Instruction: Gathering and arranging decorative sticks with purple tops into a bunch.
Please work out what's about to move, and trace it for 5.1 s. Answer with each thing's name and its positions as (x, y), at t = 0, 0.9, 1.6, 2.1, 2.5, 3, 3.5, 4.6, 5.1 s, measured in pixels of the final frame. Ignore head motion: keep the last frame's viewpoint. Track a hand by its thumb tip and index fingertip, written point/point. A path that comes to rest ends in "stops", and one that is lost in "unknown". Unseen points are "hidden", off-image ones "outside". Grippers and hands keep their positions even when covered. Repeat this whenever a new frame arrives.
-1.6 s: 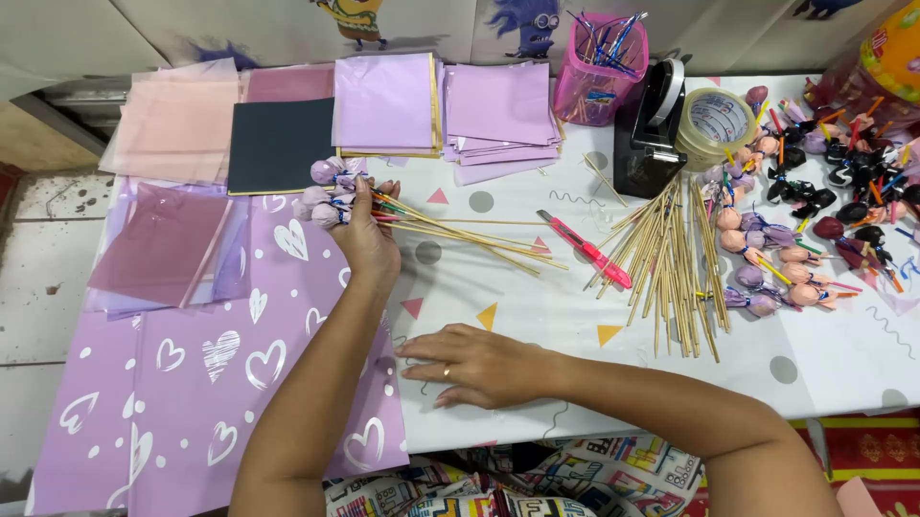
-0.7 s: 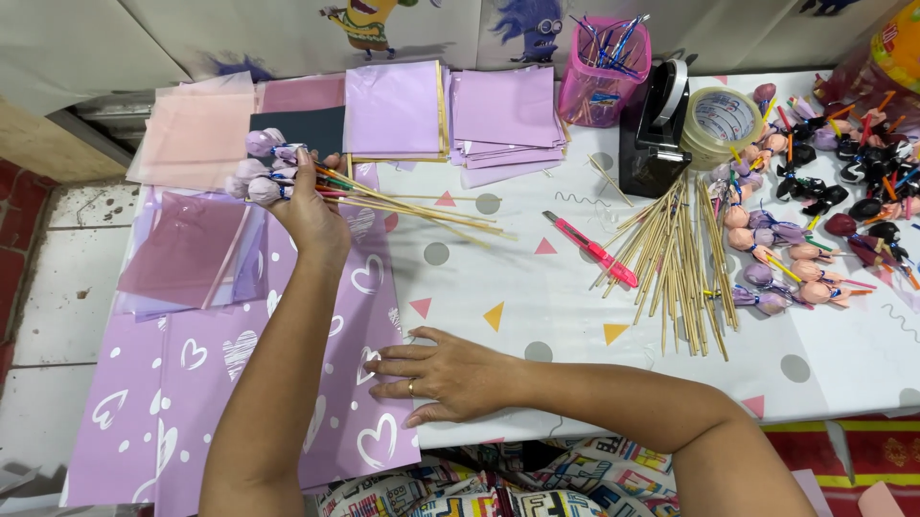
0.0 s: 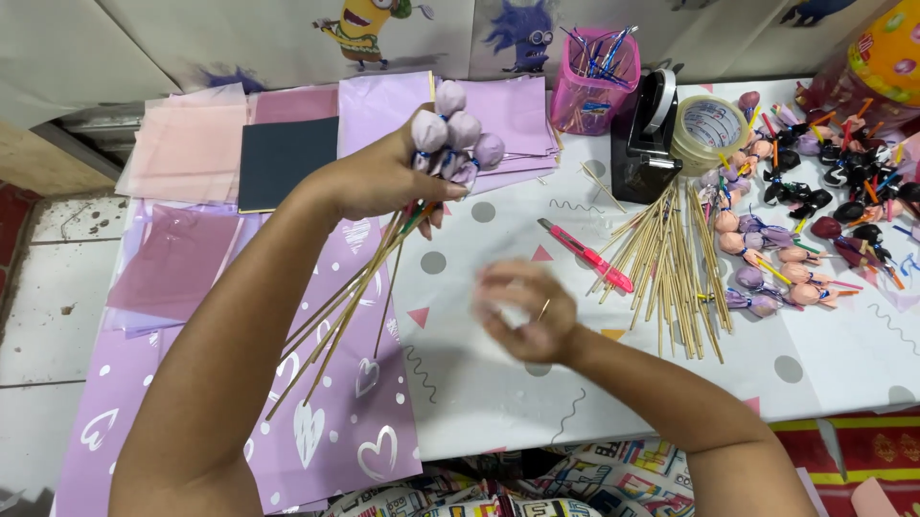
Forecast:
bunch of purple-topped decorative sticks: (420, 201) (470, 258) (470, 254) (473, 257) (475, 258) (479, 256) (480, 258) (507, 287) (504, 282)
left hand: (457, 192)/(462, 124) (466, 276)/(510, 215) (471, 270)/(502, 202) (487, 278)/(504, 206) (479, 285)/(496, 212) (465, 271)/(495, 209) (493, 289)/(501, 211) (520, 315)/(530, 253) (524, 313)/(534, 241)
right hand: (481, 307)/(480, 296) (510, 283)/(513, 211) (519, 271)/(513, 239) (523, 271)/(519, 236) (526, 268)/(524, 223) (514, 294)/(523, 221) (520, 281)/(514, 236) (543, 263)/(516, 259) (536, 255)/(516, 244)

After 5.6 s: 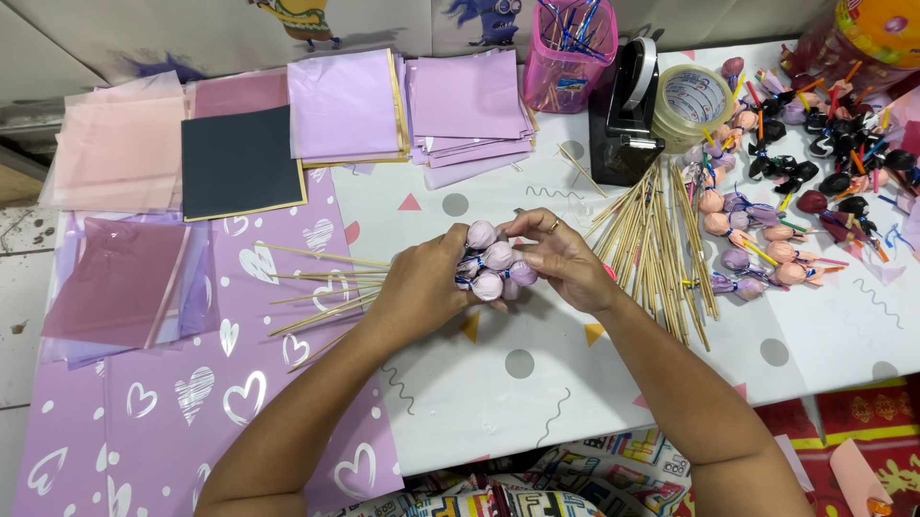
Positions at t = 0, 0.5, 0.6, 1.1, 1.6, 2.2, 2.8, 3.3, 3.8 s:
left hand: (492, 305)/(471, 239) (488, 300)/(471, 247) (484, 300)/(468, 246) (496, 310)/(472, 250) (483, 316)/(472, 251) (495, 322)/(473, 250) (481, 320)/(475, 246) (473, 315)/(477, 247) (472, 315)/(473, 252)
right hand: (527, 257)/(509, 228) (505, 273)/(500, 249) (517, 274)/(501, 239) (533, 283)/(503, 240) (512, 285)/(500, 246) (509, 315)/(497, 252) (494, 321)/(507, 251) (480, 310)/(472, 291) (478, 318)/(492, 266)

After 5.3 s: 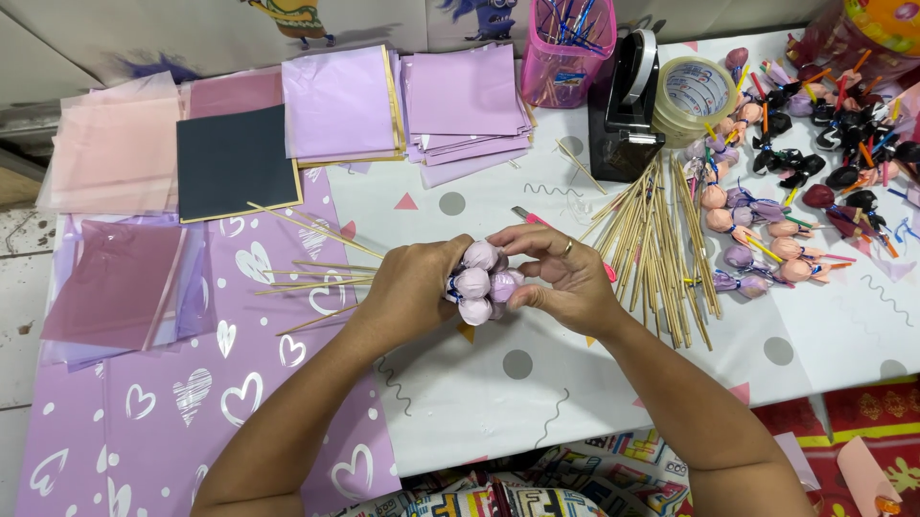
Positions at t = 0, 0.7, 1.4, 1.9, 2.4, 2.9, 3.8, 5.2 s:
left hand: (452, 305)/(468, 264) (463, 309)/(473, 270) (466, 307)/(476, 264) (463, 312)/(472, 260) (468, 314)/(472, 269) (471, 319)/(476, 269) (487, 352)/(478, 268) (470, 327)/(479, 261)
right hand: (509, 300)/(505, 252) (517, 266)/(499, 243) (513, 281)/(505, 253) (517, 291)/(500, 239) (518, 277)/(498, 240) (517, 265)/(501, 248) (501, 319)/(492, 244) (498, 342)/(500, 239)

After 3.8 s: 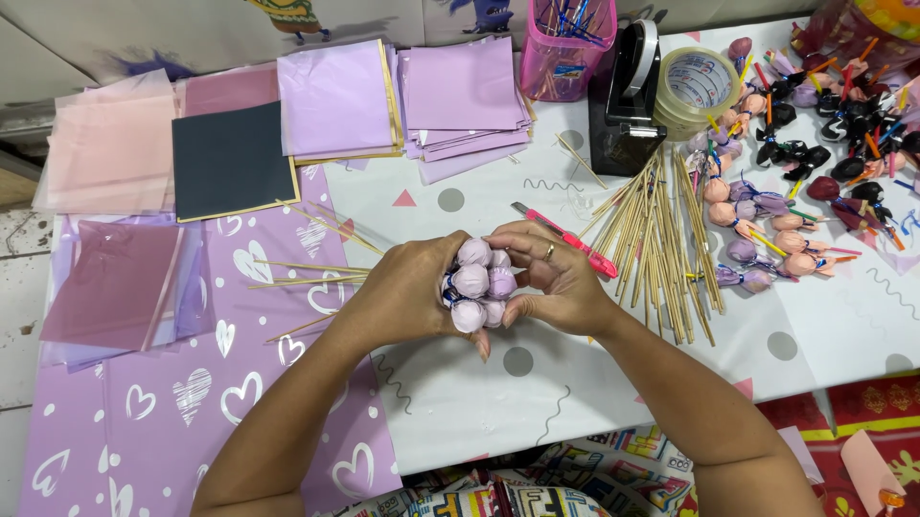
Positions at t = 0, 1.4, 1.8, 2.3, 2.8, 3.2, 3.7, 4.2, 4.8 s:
bunch of purple-topped decorative sticks: (450, 286) (454, 284) (450, 288) (450, 289) (454, 293) (457, 293) (482, 290) (481, 285) (518, 235)
left hand: (486, 351)/(477, 266) (469, 325)/(477, 259) (473, 327)/(474, 272) (478, 326)/(477, 274) (478, 325)/(480, 278) (479, 324)/(485, 274) (480, 307)/(472, 188) (483, 304)/(483, 186) (459, 267)/(474, 239)
right hand: (501, 316)/(490, 241) (497, 340)/(498, 236) (515, 302)/(498, 242) (515, 309)/(501, 256) (516, 314)/(505, 283) (518, 326)/(517, 252) (470, 325)/(498, 251) (481, 303)/(498, 263) (541, 237)/(563, 200)

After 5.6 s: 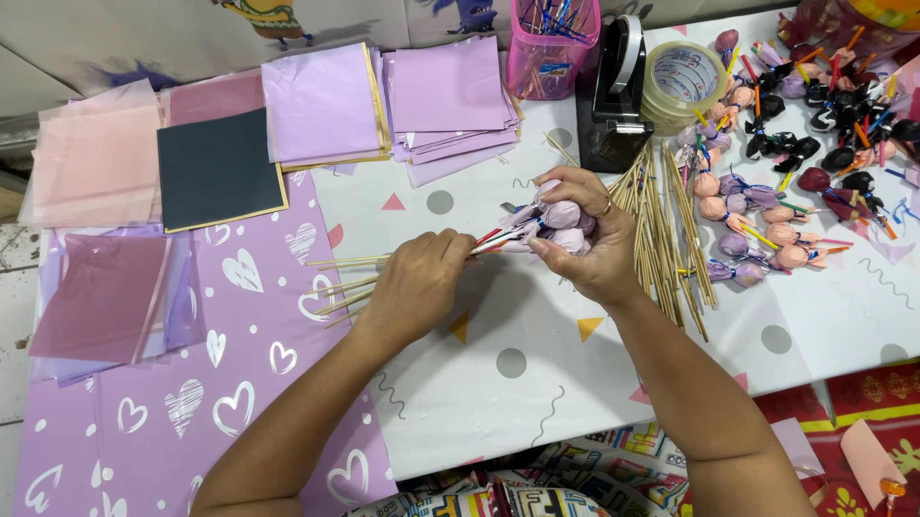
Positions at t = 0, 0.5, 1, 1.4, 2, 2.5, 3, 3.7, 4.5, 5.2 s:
left hand: (471, 254)/(467, 246) (471, 249)/(487, 255) (471, 263)/(484, 264) (472, 257)/(481, 267) (463, 272)/(462, 254) (459, 258)/(462, 251) (460, 261)/(455, 257) (445, 280)/(446, 272) (369, 309)/(371, 290) (444, 282)/(449, 260)

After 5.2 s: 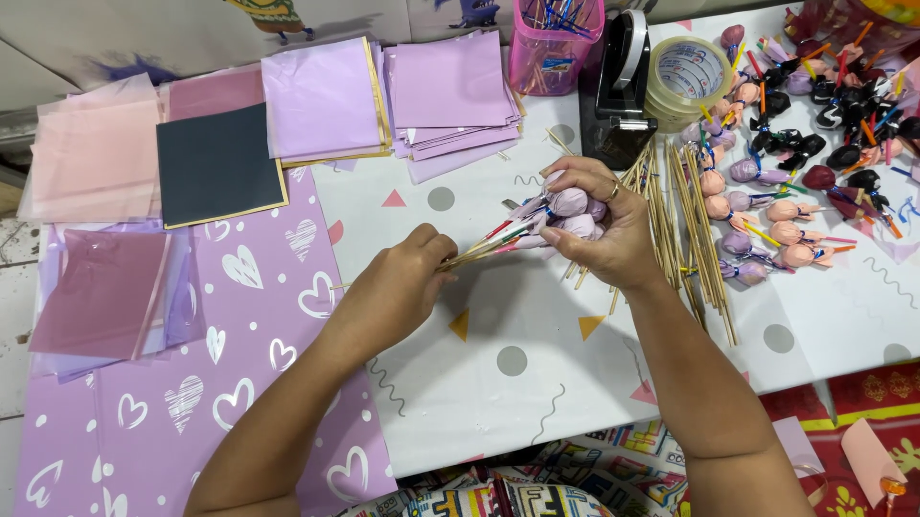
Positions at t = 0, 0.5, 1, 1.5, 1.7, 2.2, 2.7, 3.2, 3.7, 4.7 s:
left hand: (445, 279)/(450, 256) (446, 272)/(442, 260) (452, 262)/(453, 256) (450, 262)/(453, 252) (445, 268)/(450, 258) (456, 263)/(458, 250) (454, 271)/(453, 279) (470, 258)/(478, 240) (478, 263)/(473, 250) (451, 255)/(468, 253)

